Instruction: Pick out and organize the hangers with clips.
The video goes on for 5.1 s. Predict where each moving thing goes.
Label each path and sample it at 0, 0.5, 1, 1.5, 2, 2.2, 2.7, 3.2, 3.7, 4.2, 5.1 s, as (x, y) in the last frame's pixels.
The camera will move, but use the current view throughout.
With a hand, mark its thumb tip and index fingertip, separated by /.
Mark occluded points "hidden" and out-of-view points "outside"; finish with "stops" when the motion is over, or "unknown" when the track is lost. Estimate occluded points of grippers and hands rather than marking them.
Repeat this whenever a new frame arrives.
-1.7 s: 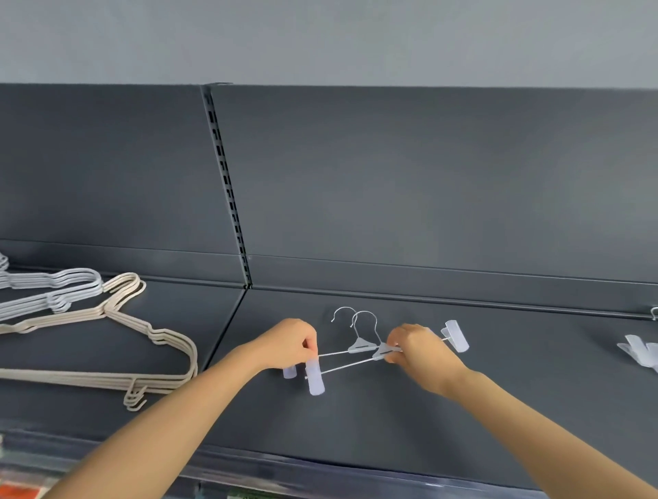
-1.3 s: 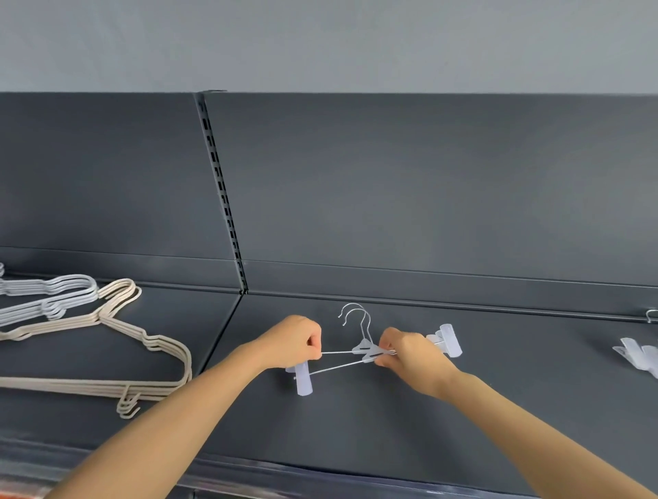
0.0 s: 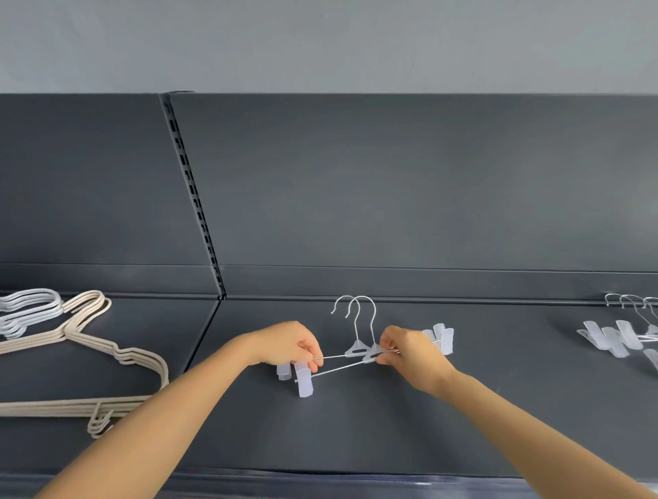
metal hanger with translucent clips: (373, 355) (372, 352) (391, 337) (395, 345) (410, 362) (427, 369) (517, 375) outside outside outside outside
metal hanger with translucent clips: (358, 350) (359, 346) (377, 331) (380, 342) (395, 357) (411, 363) (497, 368) (652, 384) outside outside outside
left hand: (304, 356)/(317, 363) (308, 351)/(317, 354) (297, 369)/(310, 311) (308, 352)/(310, 345) (343, 379)/(346, 366) (357, 373)/(363, 362) (436, 366)/(442, 367) (587, 391)/(602, 395) (653, 363)/outside outside outside
right hand: (379, 355)/(386, 351) (383, 348)/(391, 354) (395, 339)/(386, 345) (400, 347)/(394, 354) (419, 362)/(413, 366) (435, 366)/(427, 371) (526, 377)/(535, 388) outside outside outside outside

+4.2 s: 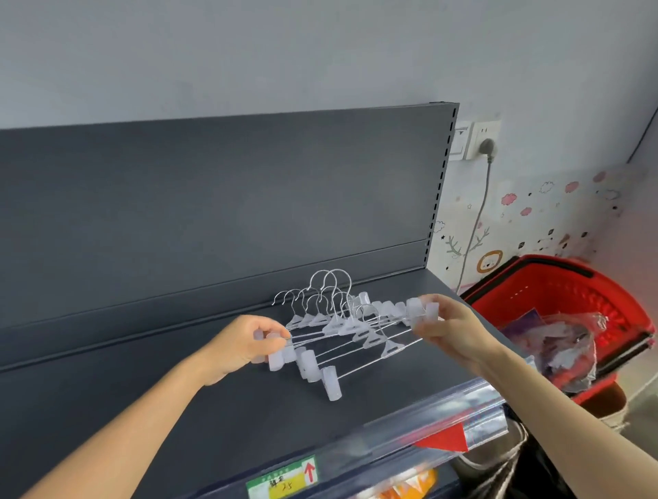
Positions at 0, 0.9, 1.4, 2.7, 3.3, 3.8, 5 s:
metal hanger with translucent clips: (352, 327) (453, 314) (461, 330) (462, 348) (461, 350) (443, 355) (448, 344)
metal hanger with translucent clips: (335, 325) (431, 311) (439, 323) (442, 346) (443, 352) (427, 355) (432, 344)
left hand: (286, 343)/(292, 341) (350, 338)/(355, 335) (353, 349)/(361, 344) (380, 372)/(365, 363) (373, 378)/(361, 356) (368, 385)/(343, 342) (386, 366)/(349, 326)
right hand: (414, 332)/(411, 313) (463, 308)/(447, 300) (472, 307)/(457, 306) (471, 336)/(462, 314) (470, 330)/(463, 314) (466, 344)/(453, 320) (449, 318)/(443, 307)

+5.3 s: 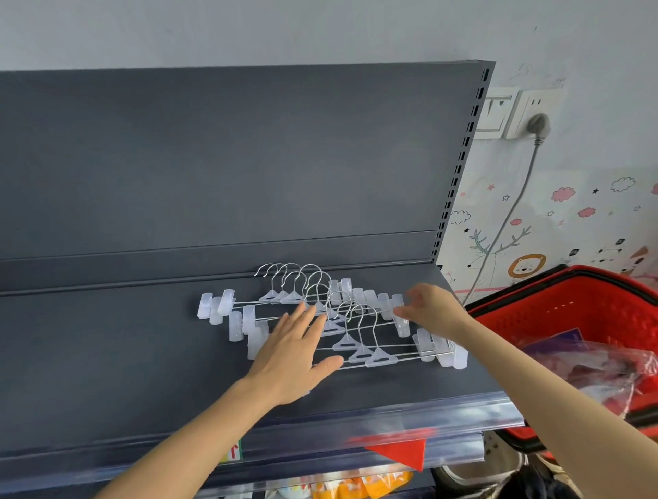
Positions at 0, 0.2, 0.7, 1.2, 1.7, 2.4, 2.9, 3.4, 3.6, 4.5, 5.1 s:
metal hanger with translucent clips: (380, 359) (380, 359) (380, 359) (380, 359) (396, 351) (392, 330) (398, 330) (390, 335) (390, 334) (390, 336) (383, 339)
metal hanger with translucent clips: (363, 356) (363, 356) (363, 356) (363, 356) (378, 349) (376, 333) (380, 332) (375, 335) (375, 336) (375, 335) (370, 335)
left hand: (341, 357)/(324, 305) (352, 365)/(330, 312) (355, 364)/(337, 313) (357, 358)/(334, 310) (357, 349)/(332, 310) (291, 344)/(296, 315) (288, 332)/(285, 341) (285, 324)/(289, 320) (286, 327)/(290, 312) (260, 330)/(269, 307) (282, 364)/(274, 310)
right hand: (394, 309)/(408, 302) (390, 313)/(416, 316) (410, 310)/(422, 319) (408, 304)/(414, 308) (402, 355)/(397, 330) (431, 338)/(420, 339) (438, 344)/(431, 344) (429, 339)/(418, 346) (423, 339)/(421, 346) (407, 338)/(408, 338) (374, 351)/(387, 309)

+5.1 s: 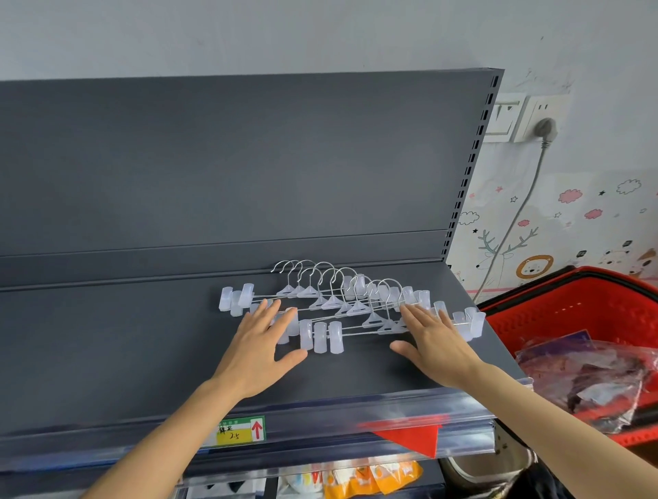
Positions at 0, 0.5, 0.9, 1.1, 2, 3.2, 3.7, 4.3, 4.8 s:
left hand: (305, 349)/(294, 302) (308, 358)/(294, 299) (404, 346)/(411, 303) (416, 352)/(422, 312) (413, 362)/(405, 329) (312, 359)/(294, 303) (271, 339)/(246, 289) (230, 300)/(223, 290) (235, 311)/(231, 281)
right hand: (389, 340)/(401, 303) (343, 348)/(352, 299) (438, 315)/(445, 294) (490, 310)/(485, 306) (460, 328)/(475, 335) (370, 344)/(376, 301) (355, 351)/(356, 302) (320, 315)/(320, 301) (287, 291)/(284, 298)

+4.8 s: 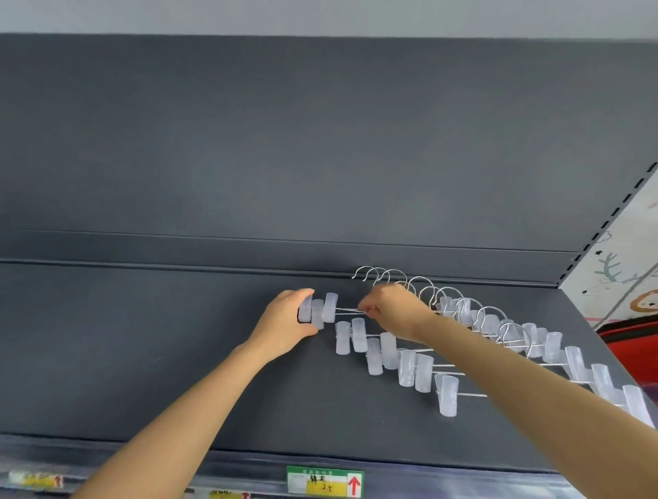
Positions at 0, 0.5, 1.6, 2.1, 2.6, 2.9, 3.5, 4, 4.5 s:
left hand: (317, 324)/(311, 287) (306, 321)/(308, 289) (331, 334)/(337, 309) (332, 336)/(336, 312) (347, 346)/(352, 314) (346, 340)/(351, 315) (343, 326)/(349, 317) (377, 341)/(367, 324) (372, 341)/(366, 316)
right hand: (377, 307)/(370, 314) (373, 310)/(361, 314) (343, 351)/(341, 343) (338, 324)/(343, 322) (367, 336)/(363, 324) (364, 339)/(362, 327) (371, 336)/(367, 332) (365, 322)/(367, 323) (382, 323)/(378, 332)

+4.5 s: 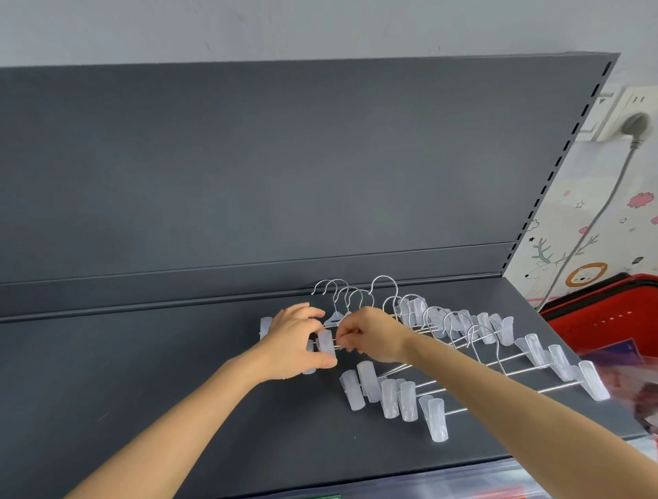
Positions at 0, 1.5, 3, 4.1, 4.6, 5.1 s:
metal hanger with translucent clips: (513, 393) (513, 393) (498, 400) stops
metal hanger with translucent clips: (483, 374) (483, 374) (470, 380) stops
left hand: (336, 356)/(329, 330) (333, 354)/(331, 319) (353, 390)/(374, 344) (362, 391)/(372, 343) (361, 352)/(343, 319) (341, 360)/(332, 330)
right hand: (344, 336)/(341, 346) (433, 343)/(428, 301) (441, 414)/(423, 354) (449, 409)/(428, 351) (441, 406)/(421, 359) (427, 409)/(407, 366)

